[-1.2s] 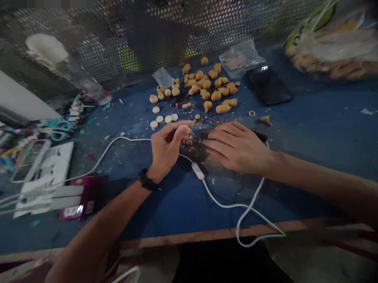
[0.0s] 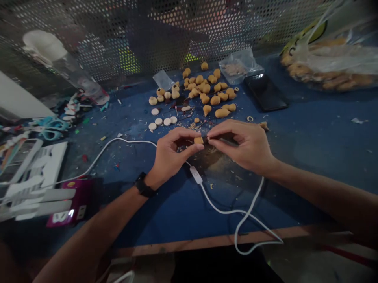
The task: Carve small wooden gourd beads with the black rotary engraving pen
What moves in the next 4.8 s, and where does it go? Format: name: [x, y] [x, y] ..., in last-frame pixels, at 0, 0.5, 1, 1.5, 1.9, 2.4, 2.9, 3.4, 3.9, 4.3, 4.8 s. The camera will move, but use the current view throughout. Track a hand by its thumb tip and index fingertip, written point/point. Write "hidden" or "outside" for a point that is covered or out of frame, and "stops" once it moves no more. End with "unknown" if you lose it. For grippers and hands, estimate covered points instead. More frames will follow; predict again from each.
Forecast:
hollow wooden gourd bead: [198, 141] [201, 144] [202, 146] [202, 146] [204, 148] [204, 149] [205, 148] [205, 150] [206, 149] [206, 148] [209, 144]
left hand: [208, 147]/[200, 137] [212, 155]/[201, 141] [215, 156]/[204, 144] [214, 153]/[204, 138] [201, 149]/[209, 144] [209, 152]/[205, 132] [210, 155]/[206, 131] [210, 155]/[205, 133] [211, 150]/[206, 148] [207, 146]/[204, 145] [210, 148]/[206, 140]
right hand: [209, 139]/[205, 143] [208, 143]/[205, 145] [205, 144]/[206, 144] [205, 146]/[204, 144] [201, 151]/[202, 143] [210, 150]/[199, 146] [208, 151]/[200, 143] [207, 151]/[201, 150] [210, 149]/[197, 150] [208, 150]/[197, 146] [208, 147]/[203, 145]

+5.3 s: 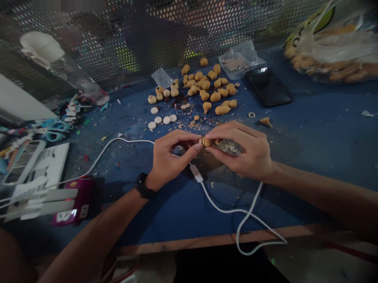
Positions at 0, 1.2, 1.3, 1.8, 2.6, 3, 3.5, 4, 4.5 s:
left hand: [210, 147]/[204, 140] [208, 145]/[205, 141] [208, 144]/[204, 140] [207, 145]/[206, 140] [203, 143]/[202, 142] [187, 142]/[189, 142] [189, 142]/[191, 142] [193, 145]/[202, 139] [199, 147]/[202, 143]

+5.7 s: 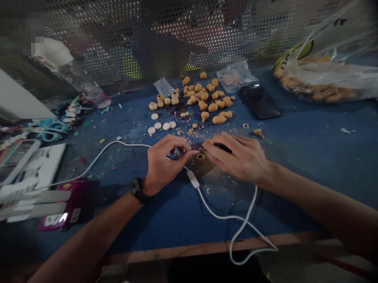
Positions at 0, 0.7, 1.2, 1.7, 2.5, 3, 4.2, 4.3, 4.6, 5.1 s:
black rotary engraving pen: [224, 148] [226, 148] [225, 151] [227, 149] [233, 133] [227, 153] [228, 151] [228, 150] [229, 149] [223, 155]
left hand: [203, 149]/[189, 151] [202, 151]/[193, 152] [205, 153]/[190, 154] [204, 151]/[192, 152] [196, 145]/[193, 144] [205, 152]/[191, 150] [200, 149]/[197, 149] [200, 149]/[198, 150] [201, 151]/[199, 151] [204, 156]/[203, 156]
right hand: [208, 149]/[204, 147] [211, 147]/[207, 147] [210, 150]/[205, 148] [212, 147]/[206, 147] [218, 131]/[218, 131] [212, 147]/[207, 147] [210, 148]/[209, 149] [211, 149]/[208, 149] [211, 151]/[208, 150] [212, 153]/[204, 154]

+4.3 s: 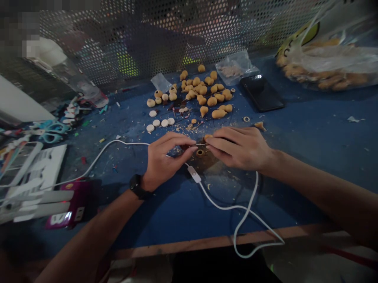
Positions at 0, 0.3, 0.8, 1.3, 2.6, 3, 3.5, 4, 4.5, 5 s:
black rotary engraving pen: [227, 145] [228, 144] [223, 150] [222, 142] hidden hidden hidden [242, 137] stops
tiny dark bead piece: hidden hidden hidden hidden hidden hidden [179, 106] [179, 138] [179, 140] [183, 146]
left hand: [199, 145]/[196, 146] [200, 147]/[197, 147] [203, 151]/[202, 152] [196, 143]/[198, 144] [170, 116]/[171, 115] [177, 117]/[177, 111] [177, 108]/[180, 108] [176, 138]/[178, 137] [176, 141]/[178, 138] [182, 146]/[183, 141]
right hand: [210, 144]/[207, 145] [210, 146]/[207, 146] [211, 148]/[203, 150] [210, 143]/[207, 145] [216, 128]/[216, 133] [215, 128]/[216, 132] [215, 129]/[216, 133] [191, 178]/[184, 170] [183, 181]/[179, 174] [192, 173]/[179, 179]

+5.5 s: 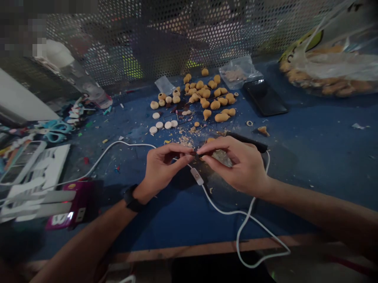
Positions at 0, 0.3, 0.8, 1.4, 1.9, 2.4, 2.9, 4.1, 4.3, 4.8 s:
black rotary engraving pen: [248, 141] [248, 141] [248, 141] [248, 141] [248, 141] [248, 141] [248, 141] [239, 140] [242, 144] [235, 160]
tiny dark bead piece: [196, 154] [198, 156] [199, 158] [199, 161] [197, 158] [197, 161] [197, 163] [183, 145] [184, 145] [188, 148]
left hand: [199, 156]/[193, 152] [201, 159]/[195, 155] [204, 163]/[196, 159] [206, 168]/[197, 164] [204, 163]/[195, 161] [203, 166]/[196, 163] [204, 168]/[195, 166] [186, 143]/[183, 143] [186, 142]/[183, 143] [191, 147]/[187, 145]
right hand: [203, 155]/[197, 154] [204, 154]/[200, 152] [204, 155]/[203, 154] [203, 157]/[203, 159] [206, 153]/[205, 154] [207, 159]/[205, 165] [207, 163]/[204, 170] [231, 142]/[228, 133] [231, 145]/[225, 133] [223, 162]/[213, 153]

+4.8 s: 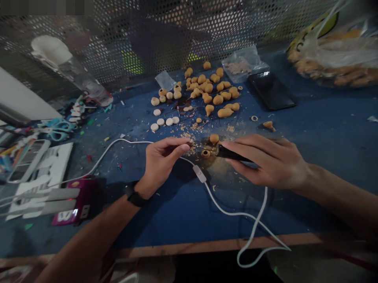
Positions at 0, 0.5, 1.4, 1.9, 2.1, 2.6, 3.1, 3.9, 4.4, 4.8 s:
black rotary engraving pen: [239, 156] [239, 157] [237, 159] [236, 159] [236, 159] [238, 160] [237, 162] stops
tiny dark bead piece: [190, 145] [191, 146] [193, 148] [195, 149] [195, 149] [193, 151] [193, 155] [194, 160] stops
left hand: [193, 144]/[188, 142] [194, 145]/[190, 143] [198, 147]/[193, 147] [199, 148]/[194, 148] [200, 149]/[195, 148] [196, 149]/[192, 146] [198, 152]/[194, 155] [198, 156]/[197, 161] [197, 152]/[198, 156] [198, 155]/[198, 160]
right hand: [227, 159]/[216, 150] [228, 158]/[216, 150] [229, 158]/[222, 150] [229, 158]/[220, 152] [230, 159]/[220, 153] [230, 158]/[221, 151] [235, 159]/[220, 156] [229, 165]/[219, 159] [226, 163]/[218, 157] [226, 163]/[218, 159]

